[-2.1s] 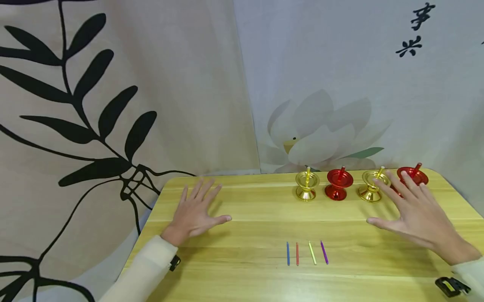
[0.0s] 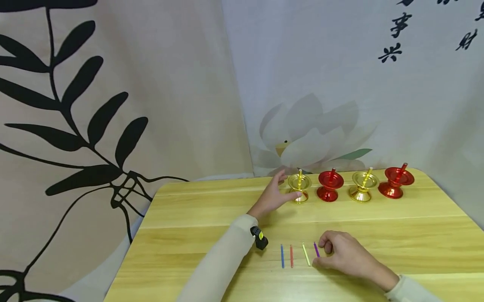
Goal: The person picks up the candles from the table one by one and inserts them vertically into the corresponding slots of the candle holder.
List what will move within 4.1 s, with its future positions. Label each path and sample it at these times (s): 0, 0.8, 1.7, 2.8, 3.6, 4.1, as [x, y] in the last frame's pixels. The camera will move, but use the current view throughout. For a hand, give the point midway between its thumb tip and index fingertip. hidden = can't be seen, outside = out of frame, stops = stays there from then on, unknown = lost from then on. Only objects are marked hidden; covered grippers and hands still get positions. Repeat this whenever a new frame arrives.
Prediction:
gold candle holder: [299, 187] [299, 187] [296, 189] [278, 196] [271, 201] [268, 203]
purple candle: [317, 250] [318, 252] [313, 251] [302, 220] [281, 191] [271, 179]
left hand: [288, 180] [292, 181] [294, 182] [277, 190] [269, 195] [266, 198]
right hand: [311, 255] [313, 258] [316, 255] [301, 229] [277, 198] [266, 184]

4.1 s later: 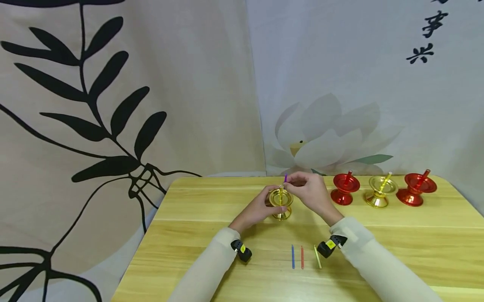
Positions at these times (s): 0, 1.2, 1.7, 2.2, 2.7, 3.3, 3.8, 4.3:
gold candle holder: [281, 203] [279, 205] [279, 205] [274, 205] [266, 204] [259, 204] stops
purple candle: [286, 180] [280, 180] [280, 181] [274, 183] [264, 181] [256, 181] stops
left hand: [279, 197] [277, 199] [277, 199] [272, 199] [263, 198] [253, 199] [258, 224] [280, 217]
right hand: [280, 184] [274, 185] [274, 186] [290, 190] [320, 193] [349, 187] [345, 182] [341, 185]

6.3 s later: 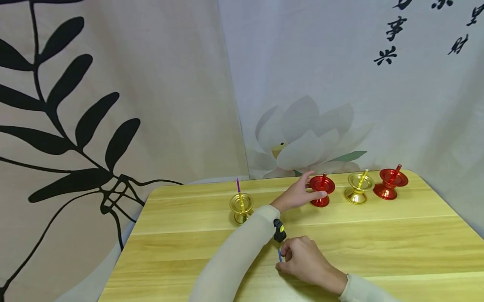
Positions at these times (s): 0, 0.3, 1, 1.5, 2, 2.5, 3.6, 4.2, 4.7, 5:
red candle holder: [321, 190] [322, 190] [315, 193] [306, 196] [299, 198] [290, 200] [278, 205] stops
blue candle: [280, 256] [280, 257] [278, 260] [281, 260] [291, 251] [293, 235] [286, 194] [280, 180] [277, 181] [277, 181]
left hand: [315, 181] [316, 181] [310, 185] [303, 188] [294, 190] [286, 194] [274, 197] [270, 198] stops
right hand: [275, 262] [276, 264] [279, 266] [283, 269] [291, 260] [291, 242] [282, 200] [275, 187] [272, 186] [271, 187]

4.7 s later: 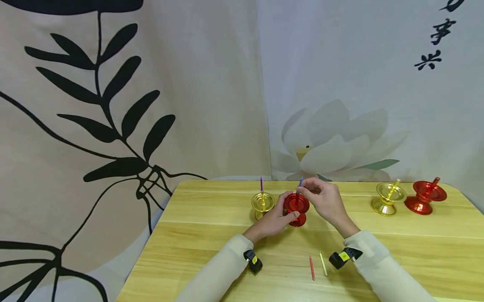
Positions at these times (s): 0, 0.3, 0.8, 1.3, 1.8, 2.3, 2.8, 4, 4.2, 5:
gold candle holder: [387, 198] [387, 198] [387, 198] [387, 198] [387, 198] [387, 198] [387, 198] [388, 198] [385, 199] [373, 204]
left hand: [291, 201] [291, 201] [291, 201] [291, 201] [291, 201] [289, 202] [288, 225] [307, 265] [303, 265] [298, 261]
right hand: [294, 188] [293, 188] [294, 188] [294, 189] [296, 191] [333, 198] [382, 197] [384, 191] [383, 193] [370, 201]

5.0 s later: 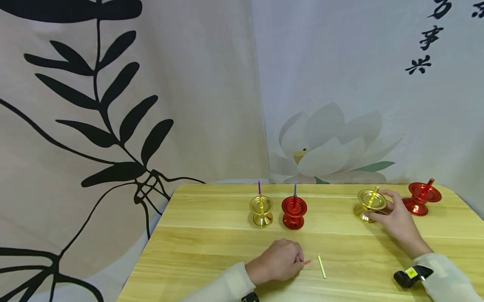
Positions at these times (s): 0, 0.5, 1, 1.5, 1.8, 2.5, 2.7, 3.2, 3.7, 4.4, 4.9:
gold candle holder: [369, 206] [364, 207] [358, 210] [350, 211] [344, 213] [334, 214] [331, 215] stops
red candle: [306, 263] [306, 261] [306, 254] [318, 233] [323, 217] [329, 192] [327, 187] [330, 186] stops
left hand: [296, 263] [293, 267] [298, 259] [310, 237] [318, 220] [323, 194] [323, 190] [326, 188] stops
right hand: [367, 202] [360, 202] [353, 203] [344, 205] [338, 206] [325, 208] [321, 209] stops

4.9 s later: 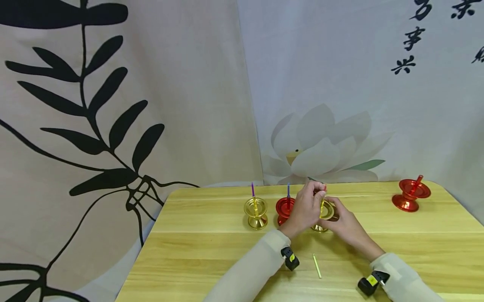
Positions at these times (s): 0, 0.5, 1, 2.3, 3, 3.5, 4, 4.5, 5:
red candle holder: [410, 195] [410, 195] [410, 195] [410, 195] [410, 195] [409, 195] [402, 199] [392, 203] [381, 207]
yellow candle: [317, 267] [317, 267] [317, 267] [318, 262] [317, 259] [318, 259] [319, 257] [321, 251] [332, 240]
left hand: [320, 190] [319, 191] [319, 211] [311, 262] [309, 260] [308, 259] [307, 258] [309, 253] [322, 241]
right hand: [314, 208] [314, 208] [314, 207] [389, 202] [418, 187] [410, 187] [401, 190] [389, 195] [377, 199]

